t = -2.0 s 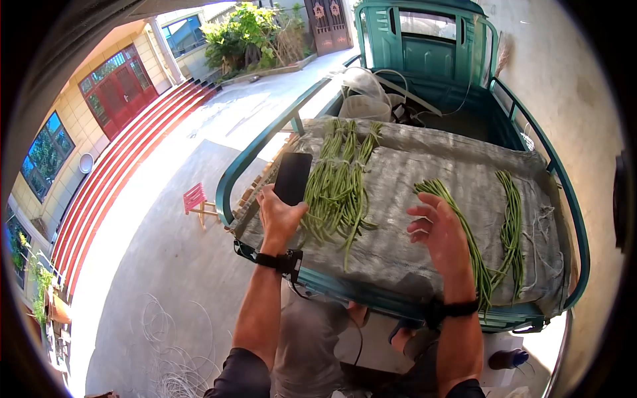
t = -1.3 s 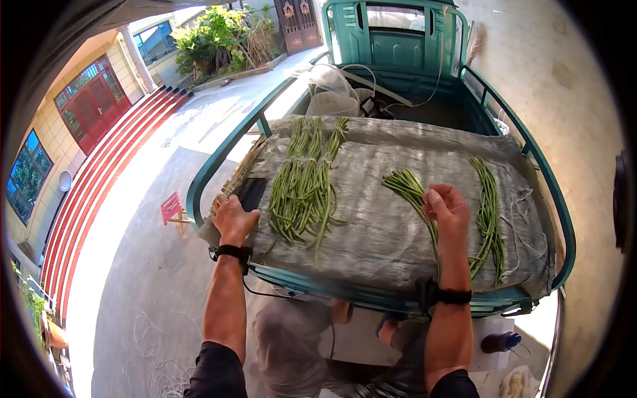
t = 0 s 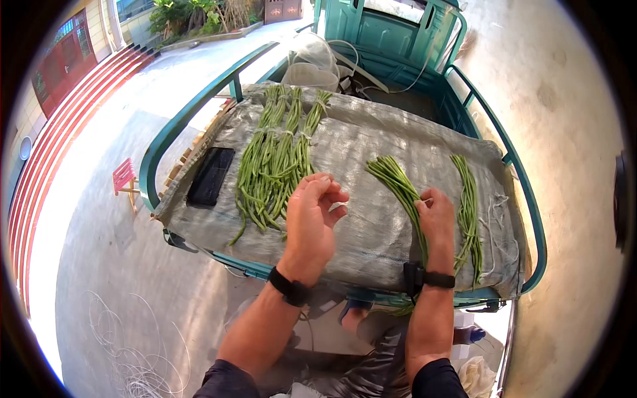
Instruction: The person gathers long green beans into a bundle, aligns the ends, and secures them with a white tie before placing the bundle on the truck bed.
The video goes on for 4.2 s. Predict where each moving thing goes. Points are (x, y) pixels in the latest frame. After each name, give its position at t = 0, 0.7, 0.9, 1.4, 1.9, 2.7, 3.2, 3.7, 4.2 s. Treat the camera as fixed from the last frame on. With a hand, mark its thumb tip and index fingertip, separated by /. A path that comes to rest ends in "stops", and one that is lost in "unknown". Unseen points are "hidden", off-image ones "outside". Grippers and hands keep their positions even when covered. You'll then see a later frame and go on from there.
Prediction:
untied bunch of long green beans: hidden (400, 204) (368, 208) (365, 214) (371, 217) (336, 209) (311, 221) (332, 218) (341, 214)
left hand: (324, 180)/(327, 178) (351, 179)/(367, 180) (342, 174)/(356, 169) (365, 183)/(384, 178) (371, 187)/(392, 184) (302, 162)/(317, 164) (288, 162)/(301, 161) (326, 173)/(338, 174) (341, 183)/(353, 184)
right hand: (419, 202)/(425, 200) (391, 203)/(401, 202) (373, 224)/(384, 219) (368, 244)/(373, 238) (376, 238)/(367, 240) (418, 214)/(415, 220) (459, 230)/(447, 233) (417, 215)/(429, 214) (426, 199)/(430, 203)

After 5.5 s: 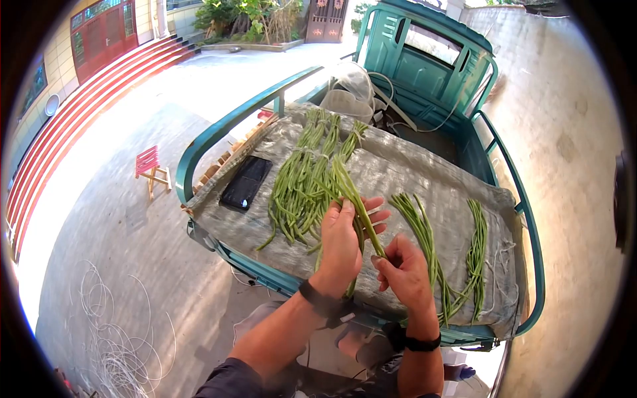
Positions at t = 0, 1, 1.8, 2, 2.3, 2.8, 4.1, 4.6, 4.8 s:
untied bunch of long green beans: (360, 217) (366, 218) (357, 231) (356, 234) (362, 238) (363, 238) (361, 234) (352, 235) (356, 237)
right hand: (376, 258)/(387, 260) (377, 253)/(377, 257) (403, 251)/(401, 250) (453, 236)/(454, 238) (434, 241)/(440, 245) (449, 234)/(450, 238) (371, 271)/(381, 269) (448, 240)/(448, 241) (449, 241)/(450, 243)

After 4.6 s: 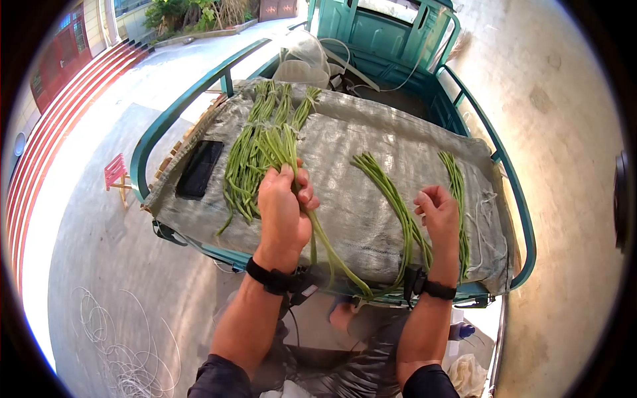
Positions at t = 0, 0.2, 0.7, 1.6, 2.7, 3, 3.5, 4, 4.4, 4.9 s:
untied bunch of long green beans: (305, 203) (310, 204) (315, 204) (312, 203) (324, 201) (322, 197) (327, 192) (328, 191) (325, 192) (322, 194)
left hand: (287, 165)/(299, 161) (293, 167)/(305, 162) (307, 170)/(316, 168) (305, 171)/(315, 170) (315, 180)/(325, 175) (312, 177)/(322, 173) (318, 175)/(326, 161) (318, 173)/(327, 160) (316, 172)/(321, 168) (315, 175)/(320, 163)
right hand: (419, 196)/(419, 197) (421, 197)/(423, 199) (403, 203)/(410, 201) (409, 197)/(408, 191) (341, 216)/(343, 216) (339, 216)/(339, 218) (341, 225)/(344, 225) (341, 218)/(346, 223) (339, 211)/(348, 219) (334, 214)/(342, 213)

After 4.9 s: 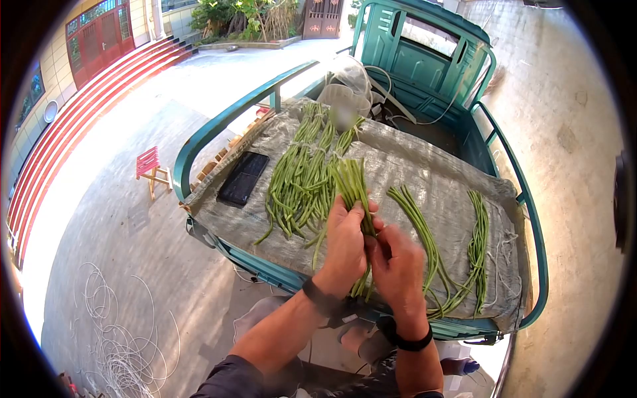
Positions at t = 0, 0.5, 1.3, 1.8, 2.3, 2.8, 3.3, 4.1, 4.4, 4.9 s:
untied bunch of long green beans: (365, 221) (356, 221) (360, 225) (365, 221) (377, 230) (406, 238) (406, 237) (406, 241) (411, 243) (414, 244)
left hand: (361, 203)/(366, 192) (348, 200)/(360, 190) (349, 184)/(362, 182) (359, 188)/(370, 180) (381, 204)/(393, 210) (415, 229)/(421, 228) (417, 231)/(423, 225) (413, 225)/(418, 227) (420, 232)/(421, 235) (421, 234)/(422, 239)
right hand: (374, 240)/(380, 240) (367, 246)/(376, 243) (361, 260)/(357, 252) (364, 260)/(363, 259) (411, 230)/(402, 226) (434, 221)/(432, 225) (439, 222)/(435, 222) (443, 218)/(435, 214) (441, 221)/(438, 224) (441, 220)/(437, 222)

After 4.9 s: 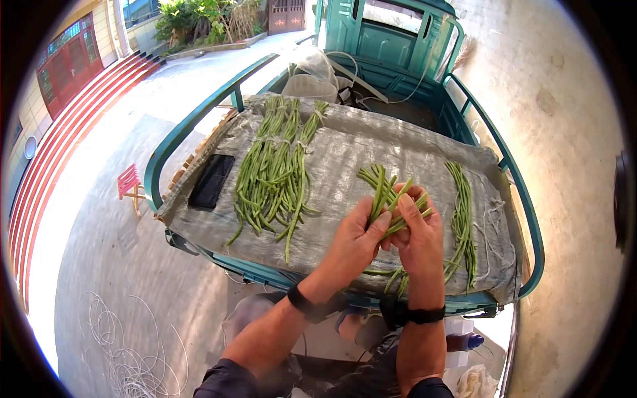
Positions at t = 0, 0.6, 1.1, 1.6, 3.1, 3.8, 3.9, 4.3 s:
untied bunch of long green beans: (380, 225) (382, 231) (385, 233) (386, 237) (386, 237) (360, 221) (344, 214) (322, 210)
left hand: (387, 213)/(390, 218) (378, 209)/(390, 214) (380, 211)/(393, 219) (383, 213)/(399, 226) (389, 213)/(393, 230) (378, 206)/(384, 217) (354, 189)/(357, 210) (313, 167)/(328, 187)
right hand: (406, 196)/(404, 198) (410, 196)/(405, 194) (411, 197)/(407, 202) (408, 202)/(399, 193) (407, 196)/(402, 194) (424, 196)/(421, 188) (446, 194)/(447, 189) (434, 206)/(437, 203)

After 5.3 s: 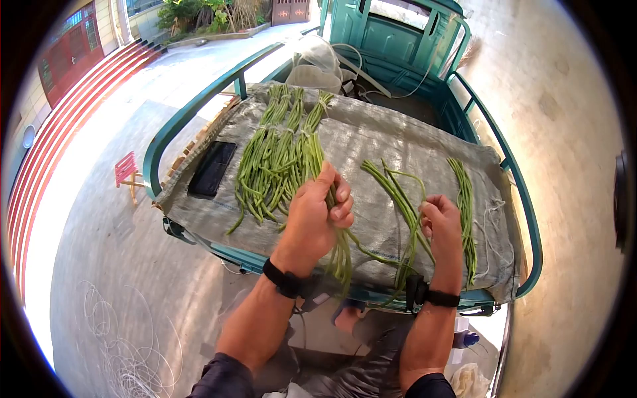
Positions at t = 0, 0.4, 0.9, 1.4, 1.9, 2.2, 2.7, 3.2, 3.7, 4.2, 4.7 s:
untied bunch of long green beans: (329, 204) (341, 211) (335, 210) (330, 208) (367, 212) (379, 220) (389, 227) (391, 225) (359, 211) (352, 211) (351, 212)
left hand: (325, 163)/(334, 181) (337, 173)/(356, 188) (326, 171)/(344, 178) (321, 168)/(331, 181) (380, 193)/(385, 205) (392, 202)/(403, 211) (403, 220)/(414, 230) (402, 215)/(404, 236) (360, 179)/(369, 203) (353, 176)/(363, 194) (350, 177)/(358, 194)
right hand: (425, 205)/(425, 203) (388, 223)/(393, 214) (370, 259)/(372, 248) (373, 265)/(375, 255) (393, 200)/(392, 202) (404, 199)/(402, 201) (409, 204)/(408, 210) (423, 196)/(415, 199) (431, 205)/(432, 205) (417, 220)/(421, 218) (423, 207)/(427, 212)

